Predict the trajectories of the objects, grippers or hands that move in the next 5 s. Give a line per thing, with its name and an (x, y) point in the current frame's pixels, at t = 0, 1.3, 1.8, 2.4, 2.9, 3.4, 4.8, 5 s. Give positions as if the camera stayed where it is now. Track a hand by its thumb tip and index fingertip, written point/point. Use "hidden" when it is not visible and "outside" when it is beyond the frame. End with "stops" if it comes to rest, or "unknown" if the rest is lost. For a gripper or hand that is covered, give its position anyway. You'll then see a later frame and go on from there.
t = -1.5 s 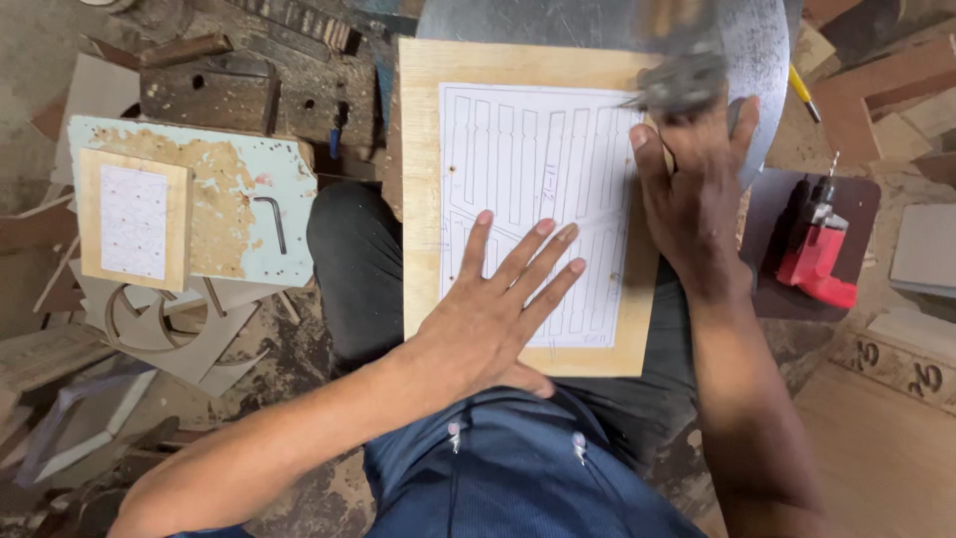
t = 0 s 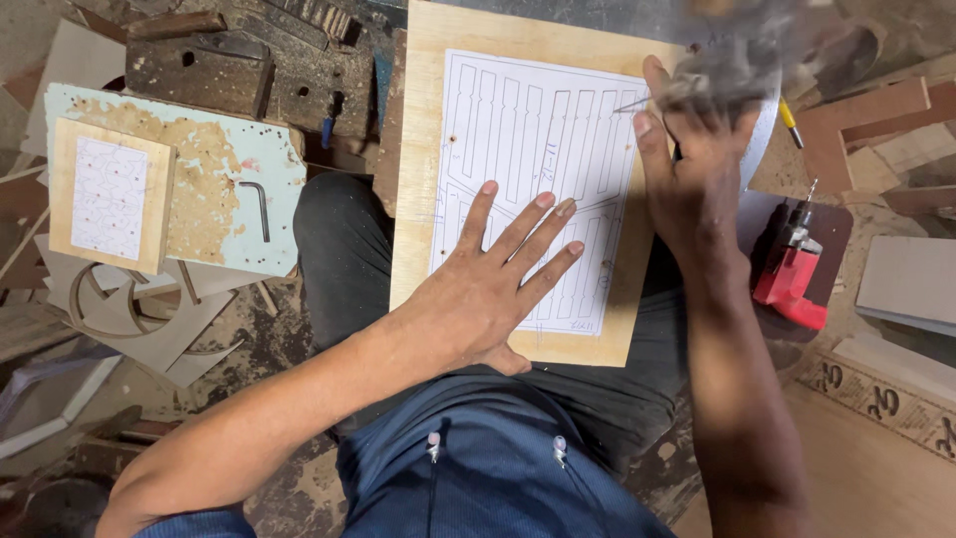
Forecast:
plywood board with slotted paper template: (526, 191) (532, 173) (531, 169) (532, 162) (534, 155) (536, 145) (535, 113) (532, 103)
left hand: (514, 382)/(574, 243) (512, 373)/(577, 233) (514, 368)/(576, 227) (516, 359)/(581, 218) (516, 356)/(582, 215) (519, 352)/(585, 206) (597, 280)/(583, 160) (609, 268)/(583, 147)
right hand: (638, 118)/(649, 64) (658, 116)/(670, 70) (659, 106)/(673, 63) (662, 92)/(702, 43) (658, 76)/(675, 25) (712, 54)/outside (692, 87)/(707, 75) (713, 99)/(727, 74)

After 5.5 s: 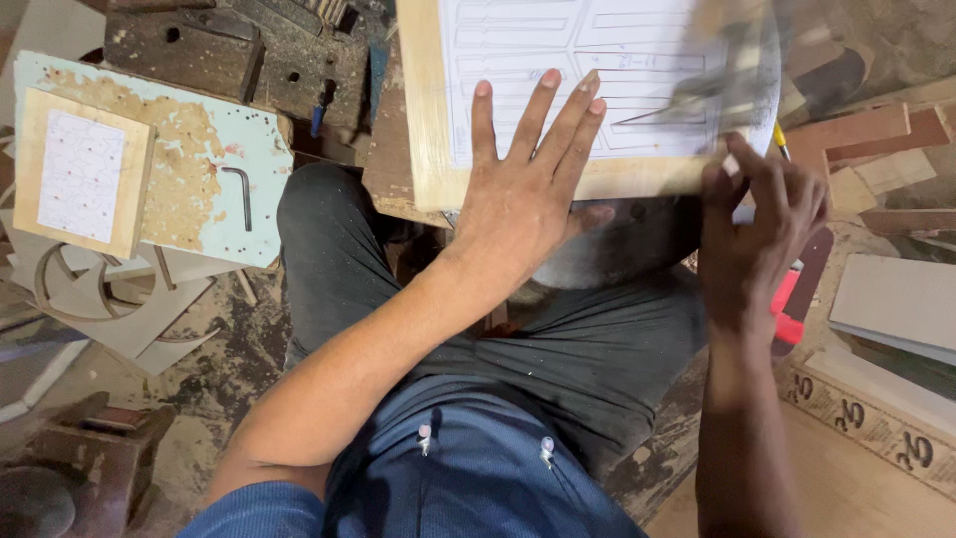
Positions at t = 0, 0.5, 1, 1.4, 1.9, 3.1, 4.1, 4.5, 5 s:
plywood board with slotted paper template: (580, 48) (624, 35) (628, 33) (628, 35) (651, 41) (699, 104) (696, 93) (699, 89) (704, 88)
left hand: (612, 222)/(595, 102) (605, 213)/(619, 89) (598, 208)/(621, 87) (614, 156)/(621, 79) (615, 149)/(635, 70) (604, 127)/(622, 55) (607, 122)/(620, 45) (610, 118)/(627, 40) (617, 111)/(630, 36)
right hand: (715, 177)/(729, 152) (679, 227)/(715, 211) (710, 200)/(728, 192) (771, 84)/(798, 35) (814, 83)/(829, 59) (740, 223)/(796, 190) (744, 213)/(798, 178) stops

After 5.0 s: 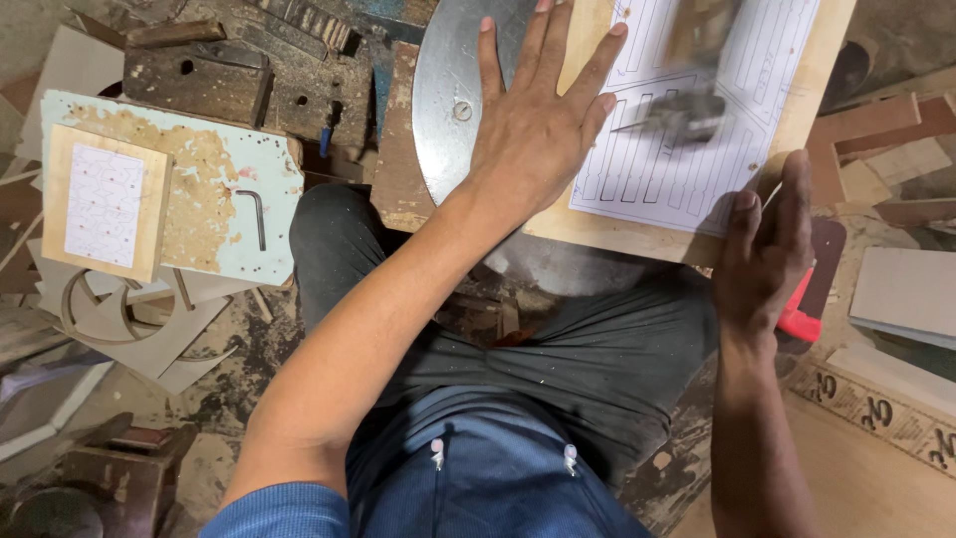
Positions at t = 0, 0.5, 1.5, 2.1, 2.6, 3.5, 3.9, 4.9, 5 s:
plywood board with slotted paper template: (696, 72) (691, 66) (695, 61) (703, 51) (698, 45) (693, 40) (659, 51) (504, 54) (501, 53)
left hand: (611, 102)/(617, 29) (611, 92)/(615, 20) (612, 83)/(617, 8) (616, 68)/(619, 6) (619, 73)/outside (629, 71)/outside (609, 100)/(614, 21) (575, 212)/(595, 124) (577, 215)/(596, 123)
right hand: (747, 191)/(797, 157) (755, 185)/(801, 147) (756, 183)/(798, 142) (762, 167)/(805, 132) (768, 173)/(801, 134) (657, 200)/(710, 159) (599, 192)/(682, 137) (627, 185)/(659, 134) (627, 181)/(658, 136)

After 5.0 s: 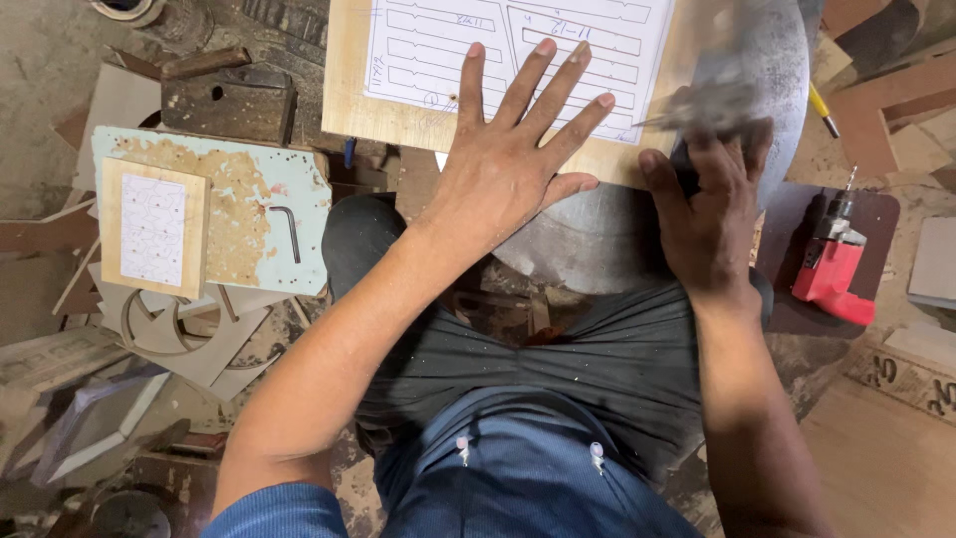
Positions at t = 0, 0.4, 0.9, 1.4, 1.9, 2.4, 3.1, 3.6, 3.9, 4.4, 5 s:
plywood board with slotted paper template: (512, 30) (513, 28) (488, 116) (540, 201) (533, 198) (535, 191) (534, 188) (537, 188) (535, 185) (539, 179) (530, 168)
left hand: (595, 192)/(612, 96) (599, 189)/(613, 93) (420, 39)/outside (438, 225)/(452, 200) (433, 215)/(446, 191) (438, 218)/(451, 194) (434, 204)/(447, 181) (435, 207)/(447, 181) (435, 202)/(451, 182) (439, 197)/(454, 175) (444, 179)/(380, 94)
right hand: (646, 155)/(677, 106) (610, 160)/(671, 110) (650, 152)/(676, 82) (668, 116)/(673, 107) (664, 110)/(661, 90) (673, 106)/(664, 77) (666, 95)/(653, 99) (662, 91)/(666, 43) (666, 93)/(672, 74) (679, 81)/(685, 36) (677, 88)/(686, 39)

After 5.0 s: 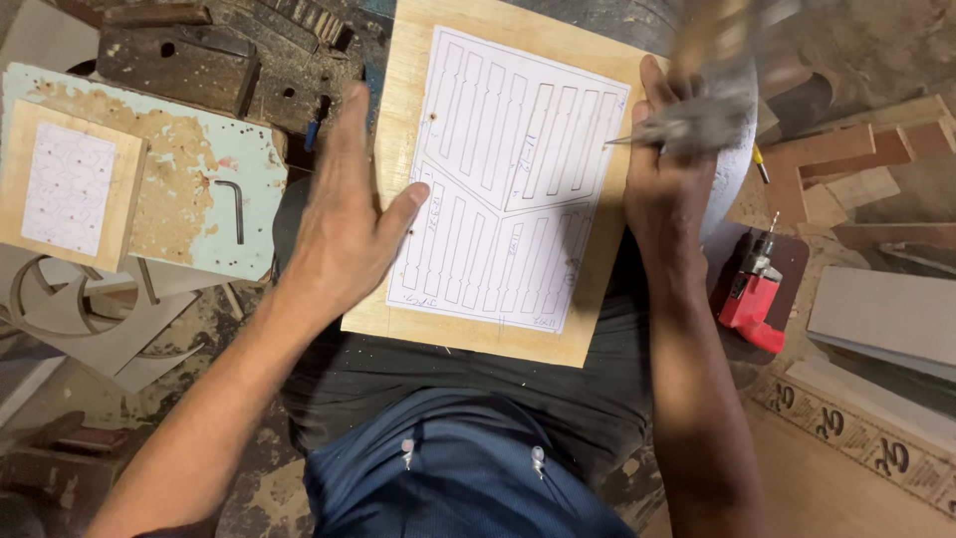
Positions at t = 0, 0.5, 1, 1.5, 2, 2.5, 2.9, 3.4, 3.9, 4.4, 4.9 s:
plywood board with slotted paper template: (505, 182) (512, 165) (512, 172) (511, 186) (513, 184) (530, 187) (546, 179) (562, 186) (532, 201) (496, 175) (508, 174)
small white slatted wood cutout: hidden hidden hidden hidden hidden hidden hidden (216, 185) (99, 226) stops
left hand: (419, 183)/(360, 85) (592, 165)/(614, 89) (592, 155)/(613, 80) (586, 170)/(595, 93) (530, 138)/(542, 123) (388, 21)/outside (537, 113)/(509, 62) (262, 187)/(187, 128) (585, 156)/(583, 85) (575, 150)/(565, 141) (586, 160)/(589, 122)
right hand: (648, 124)/(661, 80) (648, 112)/(672, 72) (716, 87)/(715, 62) (713, 156)/(710, 141) (453, 311)/(413, 287) (505, 345)/(448, 321) (537, 343)/(468, 330) (435, 427)/(409, 392) (609, 86)/(630, 46) (703, 255)/(744, 181) outside

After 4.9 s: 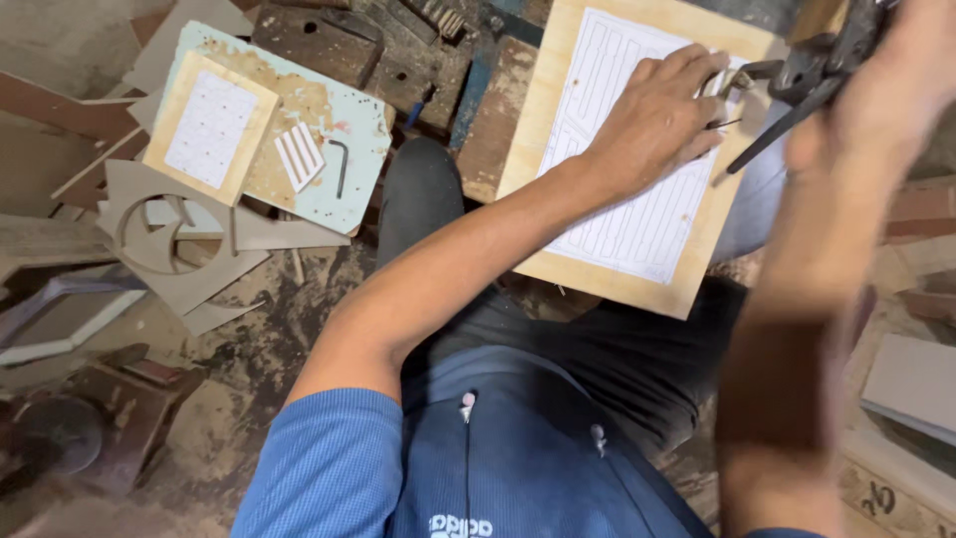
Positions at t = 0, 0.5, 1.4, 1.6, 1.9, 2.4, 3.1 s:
plywood board with slotted paper template: (639, 146) (640, 151) (481, 155) (500, 125) (482, 114) (542, 177) (501, 153)
left hand: (718, 138)/(727, 102) (518, 150)/(520, 137) (449, 114)/(447, 155) (473, 136)/(470, 154) (473, 127)/(487, 157) (506, 107)/(493, 142) (488, 141)/(480, 137)
right hand: outside (774, 184)/(791, 152) (618, 90)/(595, 81) (647, 84)/(620, 84) (637, 77)/(609, 88) (650, 88)/(617, 110) (670, 82)/(632, 107)

